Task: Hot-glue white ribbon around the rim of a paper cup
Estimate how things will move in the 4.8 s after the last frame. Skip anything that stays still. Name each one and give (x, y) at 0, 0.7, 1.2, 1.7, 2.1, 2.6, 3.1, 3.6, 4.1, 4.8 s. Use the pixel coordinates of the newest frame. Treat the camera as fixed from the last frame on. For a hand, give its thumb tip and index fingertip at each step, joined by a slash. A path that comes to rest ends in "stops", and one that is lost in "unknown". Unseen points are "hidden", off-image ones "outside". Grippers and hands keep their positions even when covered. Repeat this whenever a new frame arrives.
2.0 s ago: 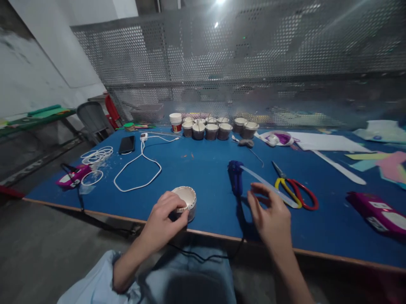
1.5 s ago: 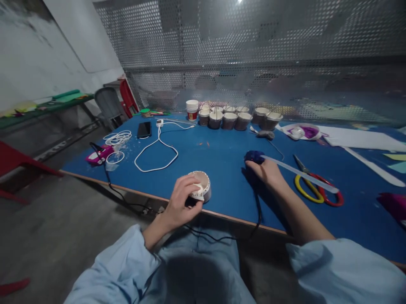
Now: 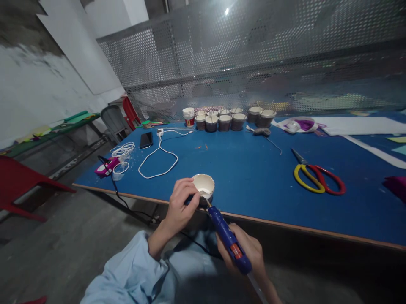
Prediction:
dark paper cup with white ribbon rim: (204, 188) (203, 188) (203, 189) (203, 188) (203, 188) (204, 188) (206, 179) (208, 174) stops
blue hot glue gun: (228, 236) (226, 233) (226, 233) (227, 235) (233, 241) (234, 238) (229, 219) (230, 213) (231, 210) (232, 208)
left hand: (197, 193)/(199, 197) (198, 193)/(199, 197) (198, 194)/(200, 197) (199, 194)/(200, 197) (198, 194)/(200, 197) (200, 198)/(202, 195) (203, 188)/(204, 187) (204, 182)/(206, 181) (205, 180)/(208, 176) (207, 181)/(209, 181)
right hand: (221, 234)/(222, 236) (219, 231)/(221, 233) (218, 232)/(221, 239) (218, 230)/(222, 242) (221, 236)/(224, 243) (222, 234)/(225, 242) (221, 221)/(222, 224) (223, 211)/(225, 218) (224, 209)/(225, 216) (223, 208)/(224, 214)

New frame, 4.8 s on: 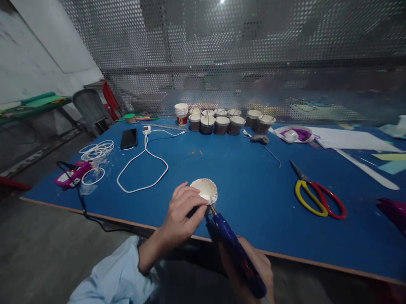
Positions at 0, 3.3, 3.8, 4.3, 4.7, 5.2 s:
dark paper cup with white ribbon rim: (204, 193) (207, 194) (207, 194) (207, 197) (209, 192) (221, 161)
blue hot glue gun: (238, 253) hidden hidden (261, 259) (300, 252) (282, 151)
left hand: (204, 206)/(207, 206) (211, 202)/(217, 201) (217, 199)/(214, 209) (219, 210)/(215, 201) (205, 196)/(209, 200) (212, 167)/(220, 160)

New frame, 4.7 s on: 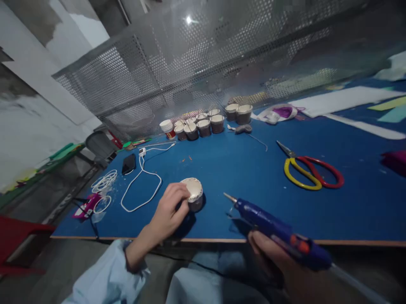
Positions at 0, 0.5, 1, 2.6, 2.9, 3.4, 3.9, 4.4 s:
dark paper cup with white ribbon rim: (193, 193) (205, 162) stops
blue hot glue gun: (276, 231) (238, 139) (245, 160) hidden hidden (247, 173) (238, 179) (237, 179)
left hand: (186, 198)/(191, 201) (195, 170)/(201, 162) (186, 166)/(194, 166) (111, 183)/(111, 179) (125, 175)/(126, 169) (180, 169)/(186, 162) (204, 166)/(208, 164) (204, 164)/(204, 167)
right hand: (250, 229)/(270, 262) (225, 145)/(230, 159) (231, 165)/(241, 176) unknown

